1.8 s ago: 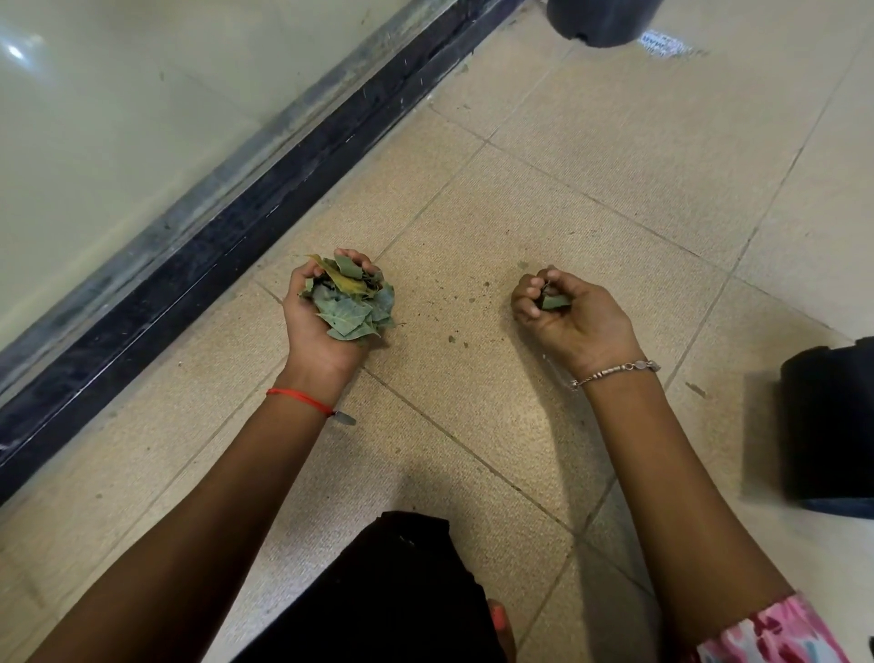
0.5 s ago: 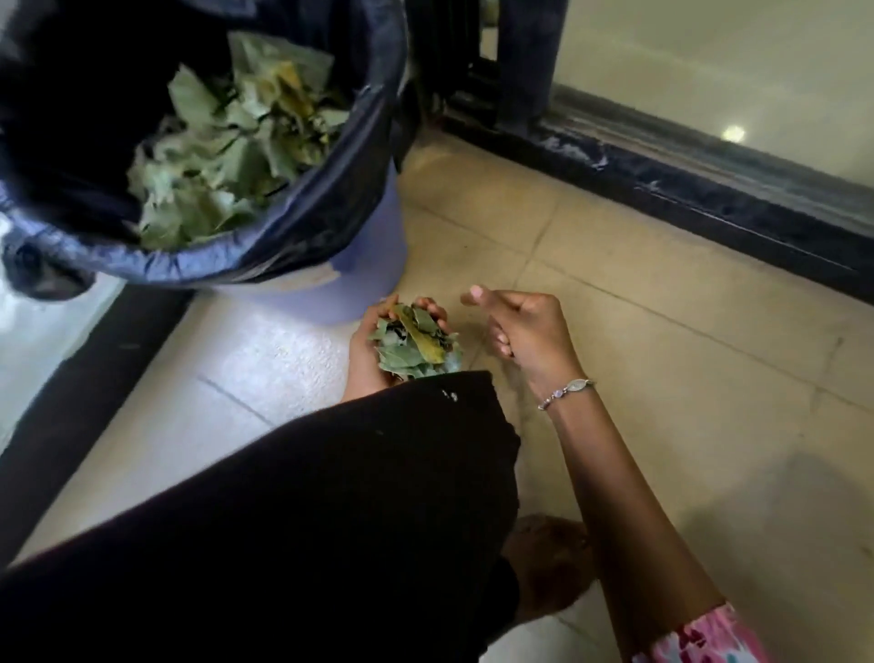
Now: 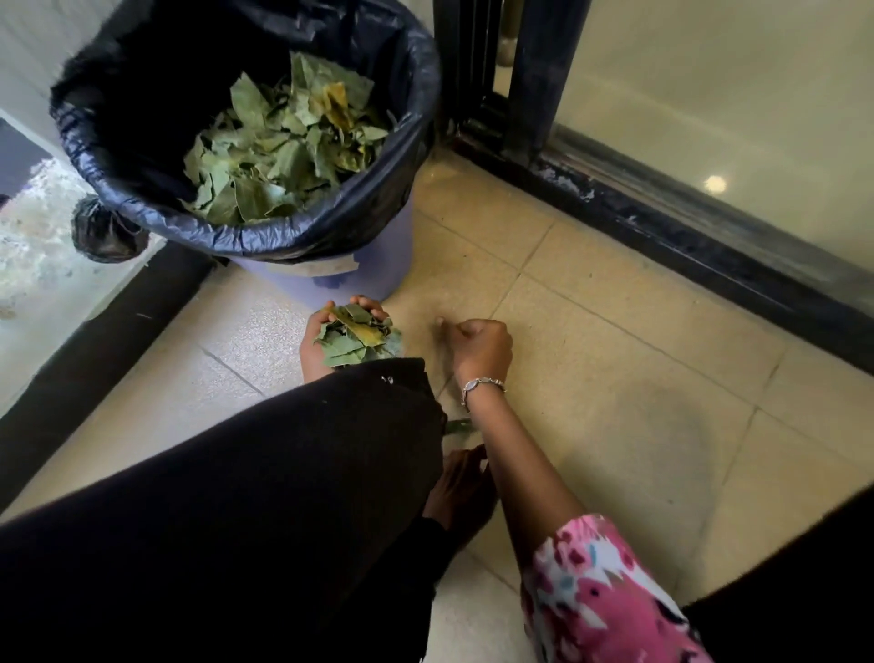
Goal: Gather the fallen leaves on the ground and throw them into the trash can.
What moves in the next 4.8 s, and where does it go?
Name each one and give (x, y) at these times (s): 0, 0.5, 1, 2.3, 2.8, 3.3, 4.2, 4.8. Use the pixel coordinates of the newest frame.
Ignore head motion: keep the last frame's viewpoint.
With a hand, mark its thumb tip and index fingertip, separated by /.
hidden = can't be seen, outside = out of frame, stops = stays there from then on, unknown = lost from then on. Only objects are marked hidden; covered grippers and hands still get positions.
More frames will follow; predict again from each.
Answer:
handful of green and yellow leaves: (358, 336) (345, 364) (327, 385) (306, 383) (303, 378) (298, 409) outside hidden
torn green leaf pieces: (457, 428) (457, 428) (457, 428) (398, 389) (385, 375) (468, 379) outside hidden
left hand: (471, 455)/(477, 436) (369, 338)/(340, 311) (321, 345)/(330, 351) (312, 349)/(323, 351) (308, 346)/(312, 346) (294, 366)/(297, 371) outside (195, 25)/outside
right hand: (439, 312)/(454, 344) (460, 313)/(475, 350) (460, 311)/(454, 347) (385, 379)/(408, 371) (380, 392)/(400, 384) (477, 333)/(469, 362) outside outside

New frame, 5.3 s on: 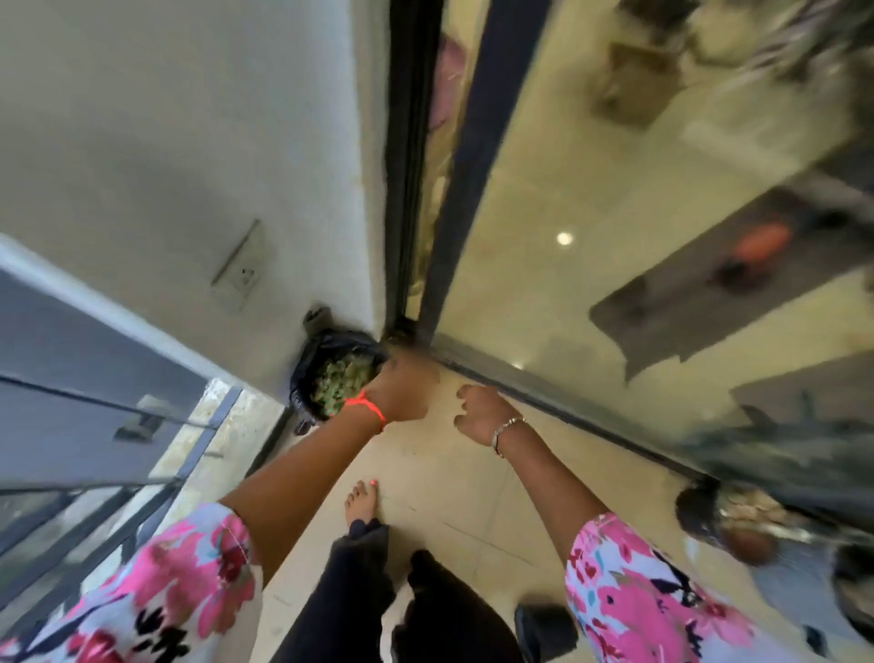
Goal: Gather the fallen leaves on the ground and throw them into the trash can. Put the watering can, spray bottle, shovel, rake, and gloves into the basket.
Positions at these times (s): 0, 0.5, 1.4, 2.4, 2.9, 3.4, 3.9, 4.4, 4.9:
left hand: (421, 402)/(433, 376) outside outside outside outside outside outside outside outside
right hand: (457, 417)/(459, 398) outside outside outside outside outside outside outside outside

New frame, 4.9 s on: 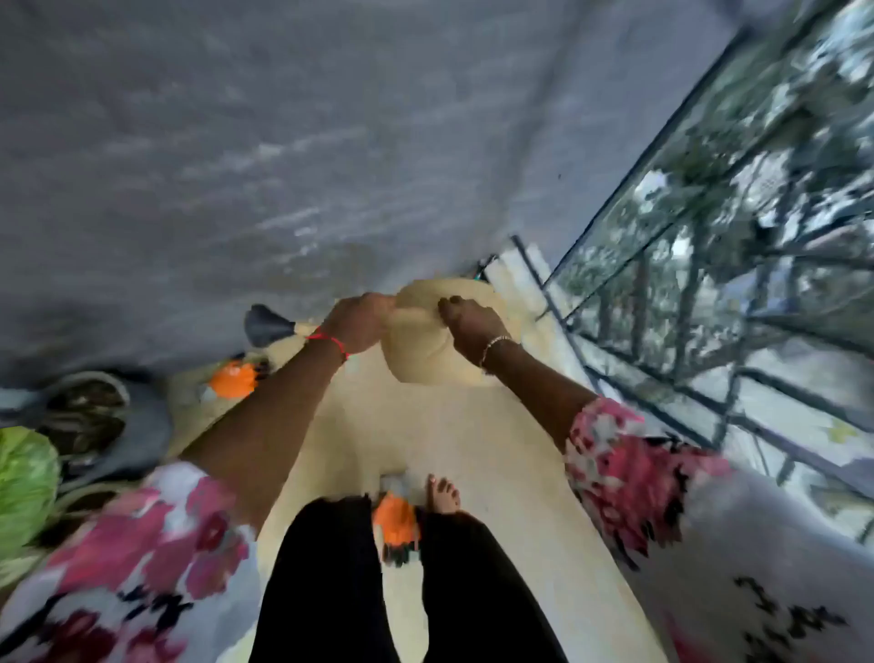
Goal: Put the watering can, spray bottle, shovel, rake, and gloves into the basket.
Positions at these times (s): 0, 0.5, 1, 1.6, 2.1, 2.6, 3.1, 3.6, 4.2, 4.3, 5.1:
beige watering can: (434, 332) (660, 491) outside outside hidden hidden outside outside outside outside outside
left hand: (384, 319)/(394, 312) (611, 564)/(673, 502) outside outside unknown
right hand: (460, 319)/(444, 303) outside outside unknown

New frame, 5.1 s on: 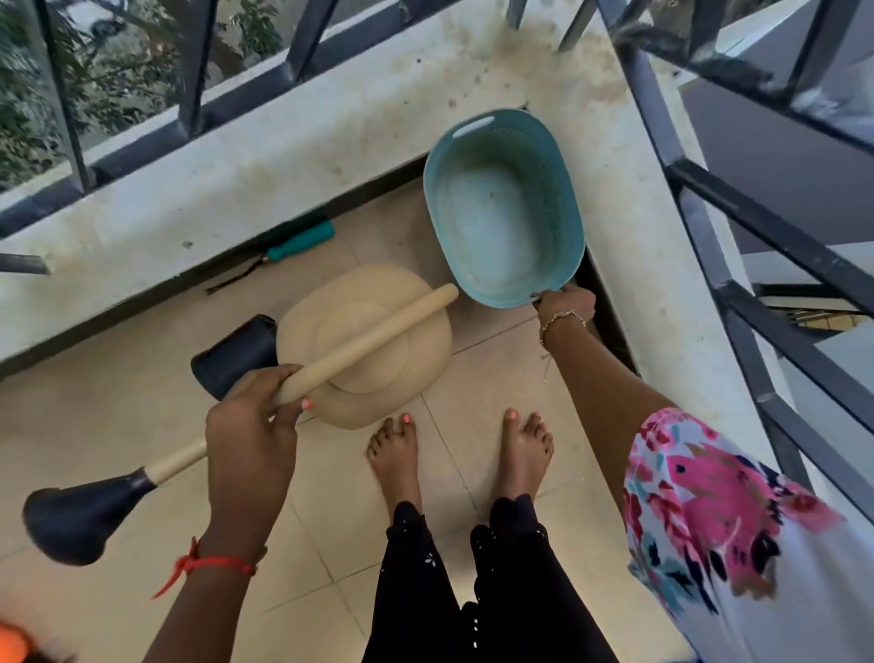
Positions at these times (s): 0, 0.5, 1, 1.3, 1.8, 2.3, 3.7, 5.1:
beige watering can: (365, 343) (404, 366) (494, 421) (621, 480) (668, 483) (669, 496) (623, 440) (579, 445)
left hand: (301, 405)/(302, 372) (340, 404)/(346, 371) (431, 465)/(454, 430) (568, 476)/(598, 458) (655, 450)/(671, 447) (655, 457)/(681, 435) (605, 487)/(590, 456) (447, 454)/(447, 427)
right hand: (539, 301)/(543, 289) (529, 292)/(542, 254) (512, 451)/(492, 428) (636, 513)/(623, 485) (658, 511)/(668, 492) (677, 524)/(686, 500) (634, 468)/(641, 462) (557, 437)/(591, 391)

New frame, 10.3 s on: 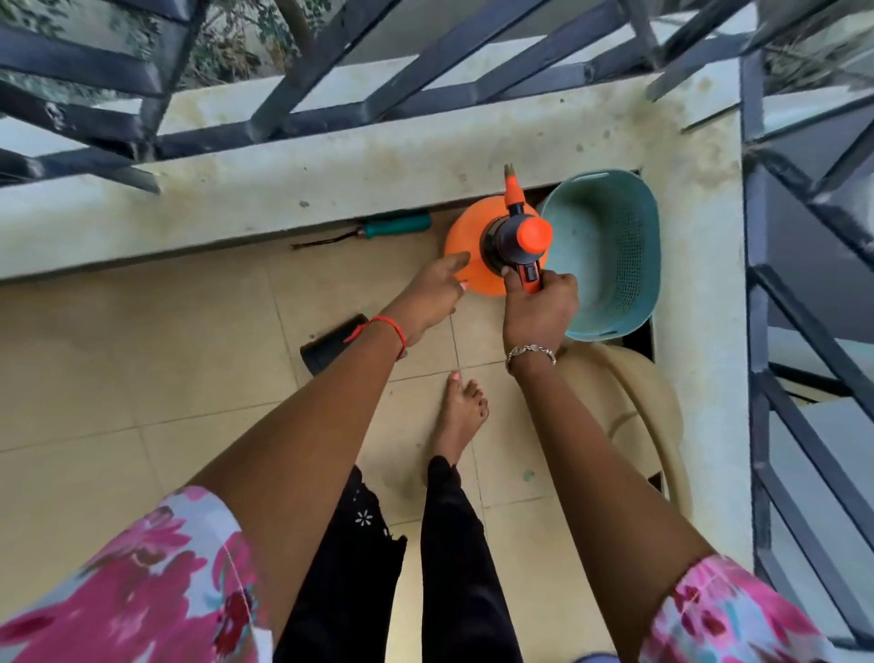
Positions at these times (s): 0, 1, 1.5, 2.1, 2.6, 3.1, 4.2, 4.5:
teal-handled hand rake: (371, 230) (372, 242) (383, 306) (656, 322) (569, 274) (577, 284) hidden hidden
left hand: (463, 283)/(464, 251) (340, 252)/(341, 244) (363, 295)/(368, 289) (626, 336)/(627, 322) (546, 338)/(543, 298) (540, 367)/(546, 342) unknown
right hand: (514, 264)/(531, 280) (390, 231)/(389, 216) (395, 326)/(401, 313) (639, 358)/(654, 343) (569, 304)/(576, 291) (575, 321)/(583, 296) unknown

